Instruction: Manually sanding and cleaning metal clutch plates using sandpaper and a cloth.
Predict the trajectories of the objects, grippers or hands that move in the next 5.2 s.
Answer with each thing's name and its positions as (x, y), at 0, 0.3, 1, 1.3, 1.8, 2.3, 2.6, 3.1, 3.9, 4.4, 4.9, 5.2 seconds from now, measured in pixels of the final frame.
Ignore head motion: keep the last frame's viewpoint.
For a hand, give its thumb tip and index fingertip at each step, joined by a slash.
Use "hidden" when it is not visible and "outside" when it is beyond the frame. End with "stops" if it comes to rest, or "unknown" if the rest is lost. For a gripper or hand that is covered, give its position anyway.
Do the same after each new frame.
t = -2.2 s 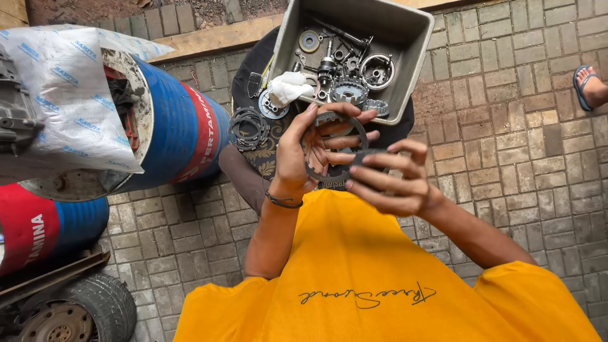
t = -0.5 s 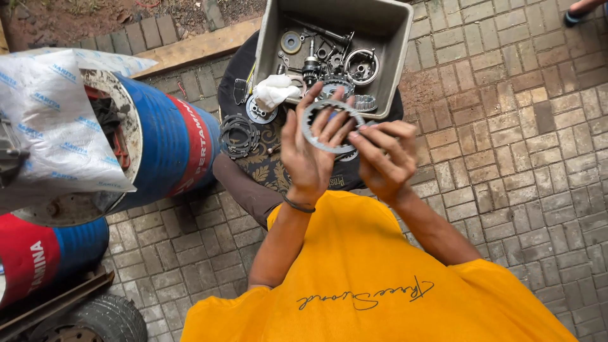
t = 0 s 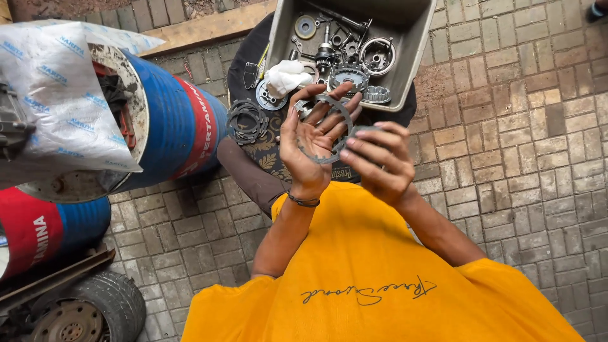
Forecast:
toothed steel clutch plate: (324, 129) (327, 135) (318, 135) (320, 136) (315, 135) (317, 133) (318, 134) (319, 134) (317, 137) (315, 134) stops
dark grey sandpaper piece: (367, 140) (373, 134) (364, 133) (373, 126) (364, 131) (360, 139) (361, 145) (361, 148) (356, 154) (354, 151) (355, 152) (353, 146)
left hand: (290, 109)/(314, 89) (295, 111)/(325, 94) (280, 111)/(312, 91) (280, 113)/(313, 95) (275, 114)/(306, 93) (277, 113)/(307, 92) (278, 115)/(308, 94) (281, 115)/(308, 95) (277, 118)/(304, 98) (273, 122)/(299, 99) stops
right hand: (355, 157)/(337, 156) (359, 152)/(348, 151) (347, 151)/(338, 155) (362, 141)/(346, 141) (355, 149)/(336, 150) (350, 160)/(333, 159) (350, 164)/(331, 165) (351, 167)/(332, 168) (346, 179)/(330, 179) (347, 175)/(327, 175) (348, 176)/(326, 174) (346, 166)/(325, 169)

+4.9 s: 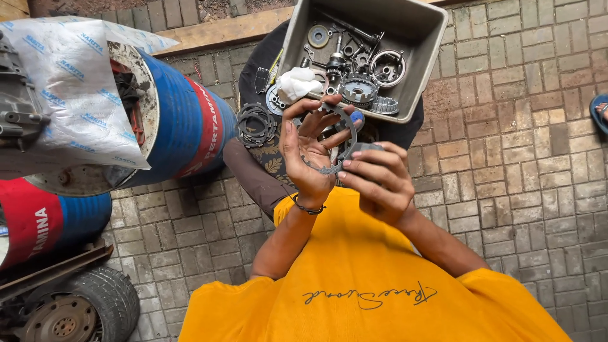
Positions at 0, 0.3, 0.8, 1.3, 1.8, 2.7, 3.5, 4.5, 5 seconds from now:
toothed steel clutch plate: (326, 138) (323, 138) (326, 136) (339, 142) (335, 134) (327, 120) (326, 126) (337, 134) (340, 136)
dark grey sandpaper piece: (365, 156) (363, 150) (361, 157) (372, 154) (425, 96) (353, 154) (358, 165) (370, 164) (381, 163)
left hand: (286, 122)/(312, 105) (286, 123)/(310, 104) (286, 119)/(312, 101) (310, 106)/(346, 96) (307, 101)/(342, 92) (294, 102)/(314, 79) (281, 109)/(314, 93) (295, 112)/(332, 100) (295, 114)/(336, 102)
right hand: (357, 179)/(335, 177) (356, 169)/(335, 172) (356, 182)/(334, 183) (369, 179)/(346, 183) (427, 92)/(412, 97) (351, 149)/(346, 144) (350, 173)/(335, 168) (363, 179)/(341, 172) (370, 174)/(350, 168)

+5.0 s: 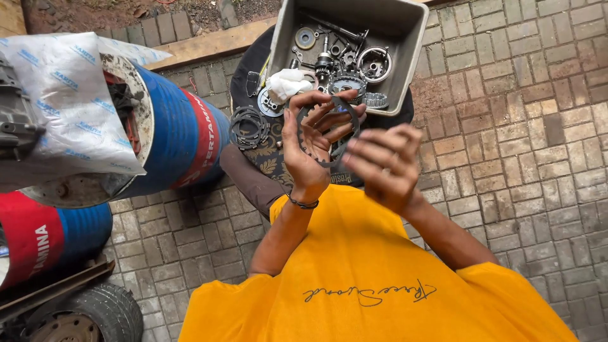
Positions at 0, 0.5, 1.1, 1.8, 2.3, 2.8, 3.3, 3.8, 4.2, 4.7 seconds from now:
toothed steel clutch plate: (328, 131) (324, 139) (318, 131) (317, 129) (318, 129) (318, 127) (315, 121) (318, 122) (319, 122) (325, 122)
dark grey sandpaper piece: (369, 154) (366, 153) (372, 150) (355, 149) (360, 149) (358, 145) (359, 132) (356, 144) (357, 145) (367, 135)
left hand: (283, 112)/(321, 98) (282, 119)/(315, 109) (271, 114)/(305, 101) (273, 117)/(309, 105) (274, 118)/(312, 105) (275, 114)/(310, 100) (272, 109)/(307, 94) (275, 113)/(307, 98) (274, 112)/(308, 96) (282, 111)/(316, 97)
right hand: (359, 165)/(340, 161) (357, 169)/(340, 160) (363, 153)/(364, 148) (346, 139)/(347, 148) (355, 137)/(353, 153) (355, 121)/(353, 137) (352, 121)/(348, 135) (352, 124)/(351, 135) (354, 129)/(350, 143) (367, 116)/(362, 130)

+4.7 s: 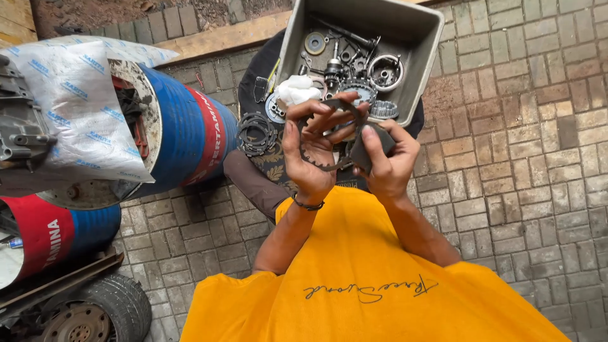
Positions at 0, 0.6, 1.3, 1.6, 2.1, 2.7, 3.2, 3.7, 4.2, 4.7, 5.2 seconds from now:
toothed steel clutch plate: (330, 135) (326, 135) (321, 131) (318, 132) (321, 131) (316, 126) (315, 139) (306, 146) (300, 148) (296, 143) (290, 144)
dark grey sandpaper piece: (371, 146) (367, 155) (351, 174) (346, 179) (349, 173) (337, 187) (401, 149) (359, 156) (336, 155) (335, 146) (329, 154)
left hand: (287, 123)/(322, 110) (283, 122)/(317, 109) (275, 122)/(308, 107) (272, 123)/(305, 108) (275, 121)/(309, 108) (270, 115)/(300, 101) (283, 128)/(310, 102) (276, 134)/(297, 109) (273, 141)/(288, 122) (272, 132)/(281, 125) (253, 134)/(272, 126)
right hand: (372, 128)/(367, 141) (362, 137)/(358, 149) (341, 156)/(342, 171) (334, 162)/(335, 177) (338, 158)/(340, 173) (327, 170)/(333, 185) (406, 140)/(405, 135) (362, 148)/(360, 146) (331, 149)/(330, 150) (328, 141)/(323, 139) (321, 151)/(321, 157)

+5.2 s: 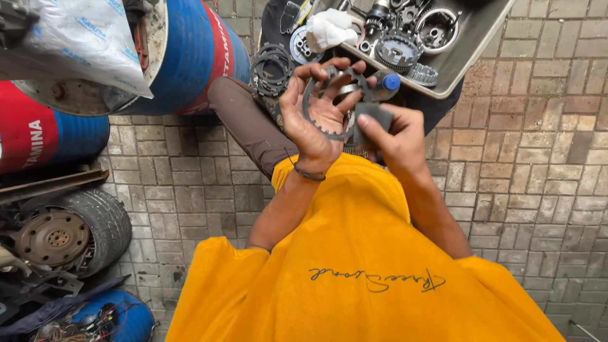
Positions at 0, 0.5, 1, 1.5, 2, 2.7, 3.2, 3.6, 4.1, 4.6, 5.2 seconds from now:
toothed steel clutch plate: (335, 105) (341, 107) (351, 100) (351, 94) (358, 94) (361, 98) (359, 94) (357, 92) (355, 93) (354, 92) (350, 93)
dark grey sandpaper piece: (371, 125) (394, 116) (379, 107) (415, 96) (411, 104) (416, 109) (414, 106) (404, 117) (406, 112) (403, 109) (402, 104)
left hand: (294, 81)/(320, 77) (286, 75)/(331, 73) (337, 122)/(331, 54) (308, 53)/(350, 49) (315, 47)/(364, 50) (320, 43)/(373, 52) (310, 50)/(361, 46) (303, 56)/(356, 46) (300, 63)/(354, 49) (301, 65)/(351, 50) (296, 69)/(346, 53)
right hand: (364, 120)/(361, 127) (377, 118)/(377, 121) (376, 105)/(374, 103) (409, 98)/(407, 97) (391, 122)/(380, 120) (403, 131)/(382, 128) (399, 120)/(381, 118) (389, 134)/(365, 135) (389, 127)/(368, 130) (386, 124)/(364, 127) (390, 121)/(367, 123)

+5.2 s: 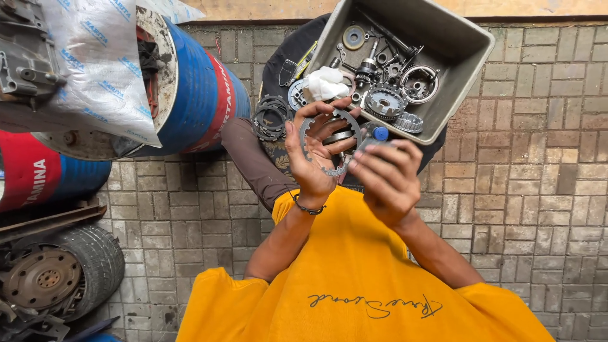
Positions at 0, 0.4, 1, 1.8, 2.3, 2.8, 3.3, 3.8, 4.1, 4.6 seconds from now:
toothed steel clutch plate: (331, 142) (332, 144) (336, 149) (339, 146) (352, 140) (354, 130) (360, 134) stops
dark grey sandpaper piece: (374, 152) (372, 154) (386, 148) (405, 141) (388, 147) (414, 137) (410, 141) (409, 152) (400, 166) (410, 152)
left hand: (284, 123)/(327, 109) (287, 122)/(330, 108) (289, 116)/(339, 111) (295, 103)/(354, 106) (299, 122)/(357, 76) (316, 109)/(357, 80) (322, 110)/(371, 86) (328, 110)/(376, 85) (328, 110)/(377, 84) (324, 109)/(372, 88)
right hand: (365, 167)/(346, 168) (365, 173)/(341, 172) (376, 169)/(358, 165) (399, 158)/(378, 154) (389, 142)/(388, 136) (402, 133)/(401, 132) (400, 152)/(382, 150) (398, 161)/(375, 160) (384, 175)/(368, 174) (398, 162)/(380, 156)

